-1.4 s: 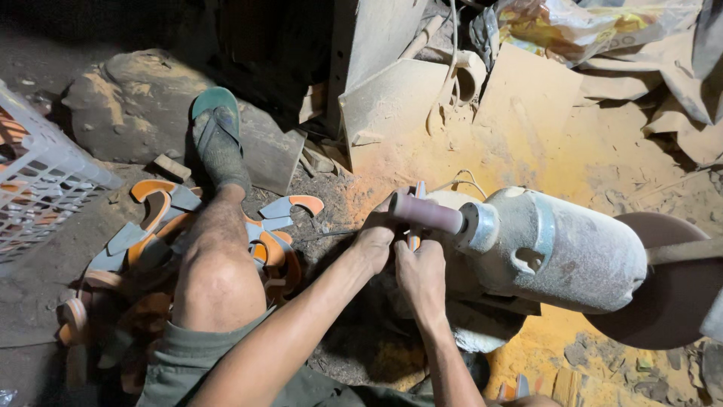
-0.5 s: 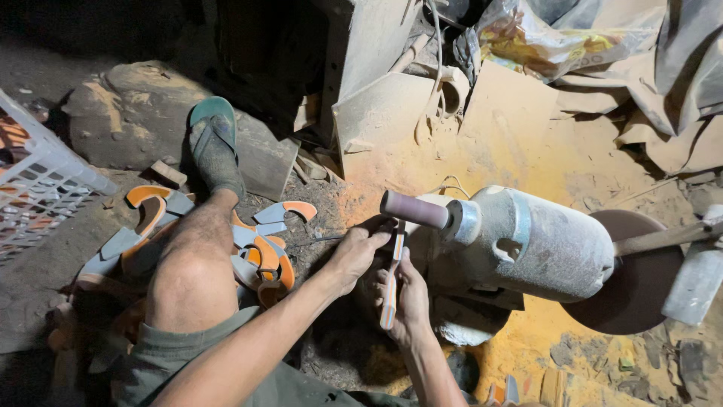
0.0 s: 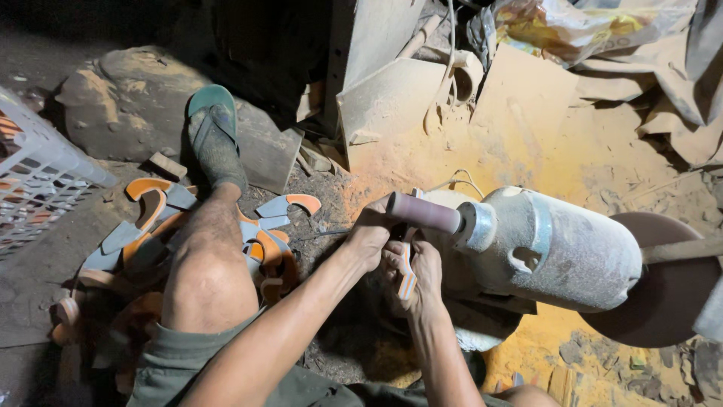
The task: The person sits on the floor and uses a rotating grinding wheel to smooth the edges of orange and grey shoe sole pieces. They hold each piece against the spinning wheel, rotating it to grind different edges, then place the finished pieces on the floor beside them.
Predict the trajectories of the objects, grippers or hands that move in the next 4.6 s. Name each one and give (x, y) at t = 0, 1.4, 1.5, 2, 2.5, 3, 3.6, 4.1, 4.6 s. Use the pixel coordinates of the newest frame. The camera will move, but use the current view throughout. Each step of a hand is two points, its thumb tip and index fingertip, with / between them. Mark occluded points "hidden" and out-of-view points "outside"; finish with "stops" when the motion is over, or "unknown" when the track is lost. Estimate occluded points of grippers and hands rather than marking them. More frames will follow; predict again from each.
curved orange and grey sole piece: (407, 269) (403, 277) (404, 282) (406, 265) (410, 249) (407, 283) (408, 256) (403, 260) (392, 285)
left hand: (404, 208)/(416, 210) (412, 235)/(425, 237) (408, 241)/(423, 241) (402, 224)/(411, 235) (399, 198)/(415, 211) (402, 244)/(414, 239) (395, 205)/(413, 200) (399, 210)/(414, 201) (388, 241)/(398, 232)
right hand: (408, 236)/(401, 248) (415, 258)/(398, 269) (421, 259)/(401, 270) (421, 238)/(410, 250) (421, 232)/(412, 239) (423, 264)/(407, 273) (405, 229)/(396, 242) (405, 237)/(395, 247) (396, 268)/(386, 281)

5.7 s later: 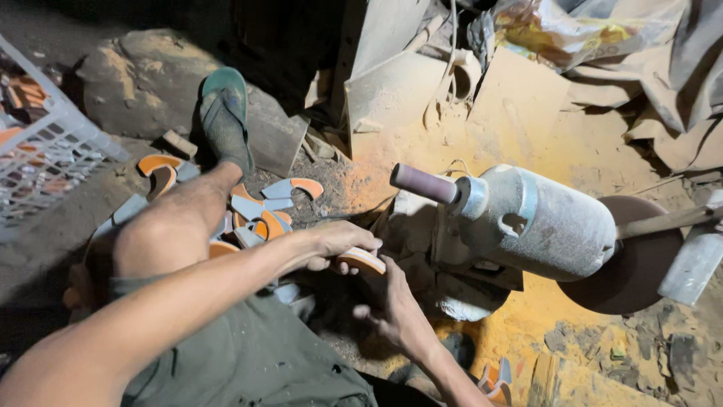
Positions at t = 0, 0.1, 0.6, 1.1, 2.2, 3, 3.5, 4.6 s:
curved orange and grey sole piece: (361, 260) (370, 256) (400, 243) (407, 229) (413, 198) (407, 215) (405, 233) (403, 216)
left hand: (376, 247)/(367, 263) (377, 224)/(375, 247) (399, 216)/(409, 227) (411, 203)/(423, 211) (405, 162)/(411, 167) (404, 183)/(412, 183) (404, 210)/(414, 204) (401, 185)/(405, 183)
right hand: (366, 305)/(381, 259) (370, 286)/(384, 264) (387, 270)/(388, 254) (386, 251)/(388, 243) (397, 214)/(397, 228) (389, 230)/(392, 232) (383, 250)/(388, 238) (376, 236)/(373, 233)

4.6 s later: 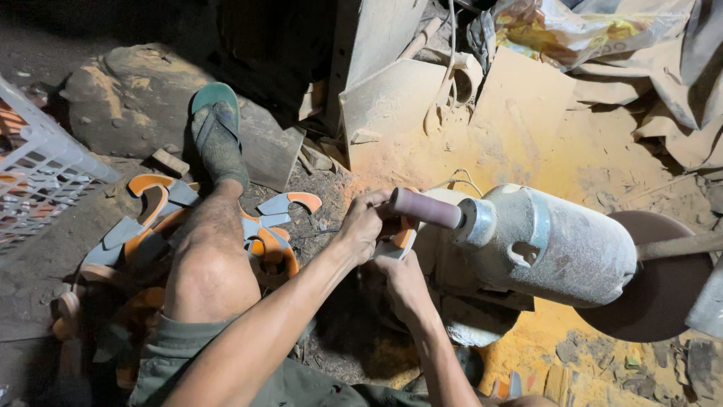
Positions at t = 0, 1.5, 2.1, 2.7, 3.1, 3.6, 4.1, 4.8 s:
curved orange and grey sole piece: (403, 240) (391, 269) (403, 235) (405, 225) (397, 266) (407, 265) (413, 264) (406, 226)
left hand: (401, 206)/(405, 204) (403, 238)/(404, 236) (395, 198)/(403, 199) (400, 183)/(403, 192) (397, 230)/(407, 230) (393, 219)/(414, 236) (397, 223)/(413, 226) (401, 171)/(411, 173)
right hand: (375, 263)/(372, 260) (341, 277)/(344, 260) (368, 253)/(367, 255) (372, 240)/(369, 246) (353, 279)/(352, 278) (417, 278)/(412, 279) (429, 271)/(421, 290) (414, 231)/(401, 240)

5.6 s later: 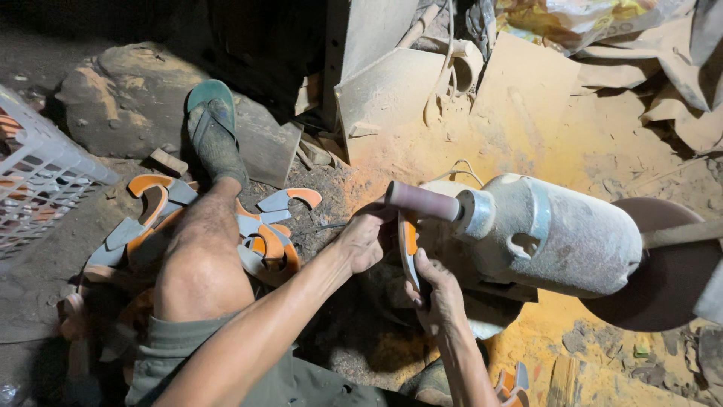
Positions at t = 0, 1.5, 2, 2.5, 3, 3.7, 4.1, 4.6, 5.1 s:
curved orange and grey sole piece: (408, 246) (393, 221) (394, 233) (395, 259) (387, 261) (381, 242) (385, 241) (408, 258) (412, 255)
left hand: (397, 206)/(413, 207) (386, 167)/(392, 171) (388, 180)/(396, 180) (384, 221)/(397, 219) (376, 220)/(391, 222) (381, 197)/(394, 203) (386, 190)/(400, 195) (407, 227)/(413, 246) (404, 231)/(408, 241)
right hand: (422, 250)/(415, 272) (400, 229)/(388, 235) (405, 237)/(391, 249) (407, 272)/(391, 278) (404, 245)/(382, 246) (392, 226)/(377, 242) (393, 233)/(380, 239) (427, 240)/(402, 269) (418, 247)/(406, 251)

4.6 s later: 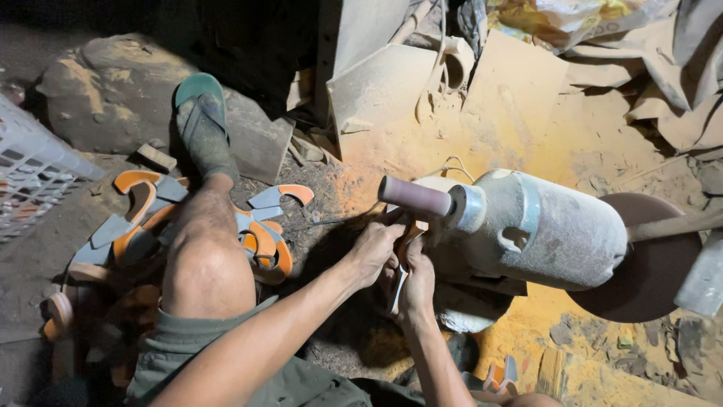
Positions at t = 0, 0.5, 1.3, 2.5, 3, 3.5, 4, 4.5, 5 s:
curved orange and grey sole piece: (403, 256) (407, 253) (411, 269) (434, 198) (409, 214) (418, 186) (416, 185) (407, 219) (408, 220)
left hand: (403, 224)/(409, 243) (400, 228)/(403, 238) (410, 232)/(426, 242) (411, 207)/(418, 193) (392, 210)/(402, 211) (399, 194)/(407, 187) (392, 201)/(402, 198) (392, 213)/(405, 207) (393, 219)/(403, 218)
right hand: (423, 237)/(398, 266) (413, 244)/(402, 248) (428, 256)/(401, 265) (407, 230)/(403, 245) (385, 237)/(384, 247) (389, 225)/(389, 240) (386, 231)/(385, 243) (388, 245)/(390, 260) (395, 240)/(410, 251)

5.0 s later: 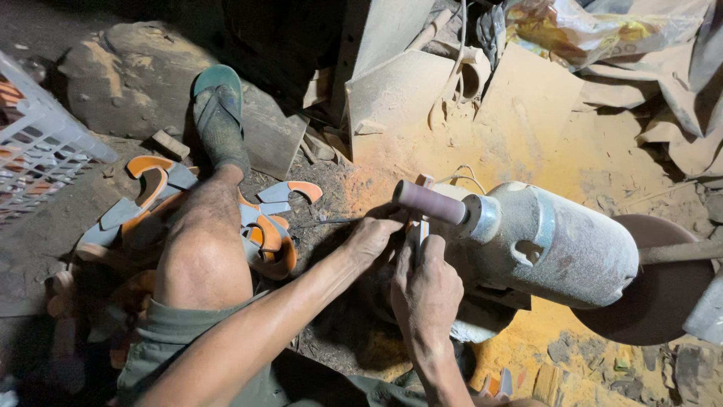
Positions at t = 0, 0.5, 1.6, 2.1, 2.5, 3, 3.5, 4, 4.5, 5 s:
curved orange and grey sole piece: (419, 224) (415, 228) (414, 225) (420, 214) (418, 218) (406, 235) (393, 243) (408, 223) (410, 220) (410, 231)
left hand: (402, 221)/(412, 221) (401, 222)/(406, 219) (399, 218)/(409, 221) (410, 191)/(419, 194) (401, 213)/(412, 202) (393, 221)/(400, 223) (388, 203)/(393, 211) (408, 159)/(418, 164) (415, 155)/(424, 163) (407, 172)/(413, 178)
right hand: (407, 243)/(421, 255) (414, 245)/(416, 251) (421, 246)/(415, 241) (416, 229)/(412, 233) (420, 237)/(416, 235) (418, 259)/(411, 255) (403, 270)/(406, 282) (420, 237)/(405, 238) (418, 236)/(406, 238) (416, 245)/(403, 240)

